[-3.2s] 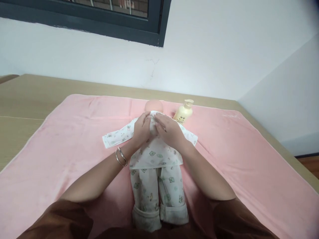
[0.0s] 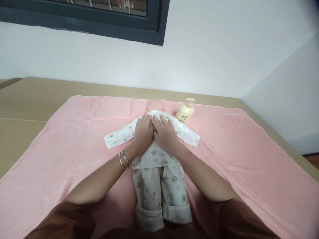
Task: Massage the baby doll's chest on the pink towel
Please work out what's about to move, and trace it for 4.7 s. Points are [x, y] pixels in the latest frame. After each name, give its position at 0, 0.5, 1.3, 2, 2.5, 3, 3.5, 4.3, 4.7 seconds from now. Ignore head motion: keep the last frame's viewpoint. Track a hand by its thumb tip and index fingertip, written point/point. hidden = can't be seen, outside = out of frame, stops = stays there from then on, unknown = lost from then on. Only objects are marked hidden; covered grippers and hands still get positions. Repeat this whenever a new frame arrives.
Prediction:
left hand: [151, 122]/[154, 117] [152, 125]/[151, 116] [152, 125]/[151, 117] [154, 128]/[152, 118] [152, 124]/[150, 116] [151, 125]/[149, 117] [155, 130]/[152, 119] [149, 124]/[148, 115] [151, 126]/[150, 117]
right hand: [156, 129]/[150, 120] [160, 122]/[161, 115] [158, 127]/[157, 119] [160, 124]/[160, 115] [159, 122]/[159, 113] [158, 129]/[158, 118] [162, 123]/[158, 115] [158, 129]/[156, 118] [158, 127]/[159, 117]

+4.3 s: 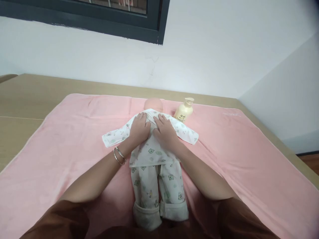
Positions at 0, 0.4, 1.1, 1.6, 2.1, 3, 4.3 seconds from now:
right hand: [157, 128]/[154, 117] [157, 126]/[158, 116] [157, 121]/[159, 112] [155, 128]/[156, 118] [155, 127]/[156, 117] [156, 121]/[156, 113] [155, 126]/[156, 116]

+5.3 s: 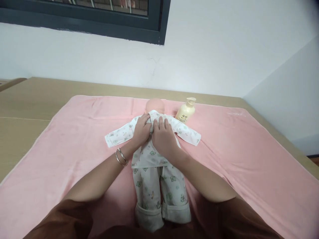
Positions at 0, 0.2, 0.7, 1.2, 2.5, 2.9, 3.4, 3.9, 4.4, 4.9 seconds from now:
left hand: [149, 124]/[154, 115] [150, 123]/[152, 115] [147, 123]/[151, 117] [148, 124]/[151, 117] [173, 100]/[177, 98] [176, 90]/[182, 94] [168, 97]/[173, 98] [160, 102]/[168, 101] [143, 94]/[160, 85] [176, 116]/[182, 99]
right hand: [154, 131]/[156, 119] [155, 127]/[155, 118] [159, 121]/[159, 110] [157, 124]/[157, 113] [194, 98]/[200, 83] [185, 99]/[186, 92] [183, 99]/[183, 98] [182, 99]/[183, 97] [140, 137]/[155, 95] [175, 129]/[175, 85]

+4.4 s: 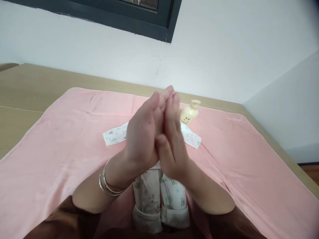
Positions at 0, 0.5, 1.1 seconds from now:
left hand: [156, 92]/[172, 84] [191, 119]/[196, 101] [190, 121]/[192, 96]
right hand: [151, 140]/[170, 94] [197, 135]/[196, 85] [192, 153]/[198, 88]

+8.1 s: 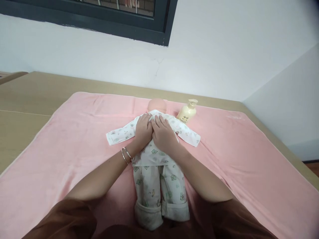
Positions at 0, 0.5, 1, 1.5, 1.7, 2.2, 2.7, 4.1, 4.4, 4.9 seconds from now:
left hand: [150, 121]/[153, 116] [151, 122]/[154, 116] [153, 121]/[153, 115] [155, 124]/[154, 118] [155, 123]/[153, 117] [156, 123]/[153, 117] [154, 121]/[154, 117] [155, 125]/[155, 125] [157, 126]/[155, 119] [157, 125]/[155, 118]
right hand: [154, 128]/[152, 119] [155, 129]/[151, 119] [159, 124]/[162, 116] [160, 124]/[163, 117] [160, 123]/[160, 120] [161, 121]/[159, 124] [159, 124]/[159, 119] [160, 126]/[163, 117] [162, 121]/[164, 115] [162, 122]/[162, 116]

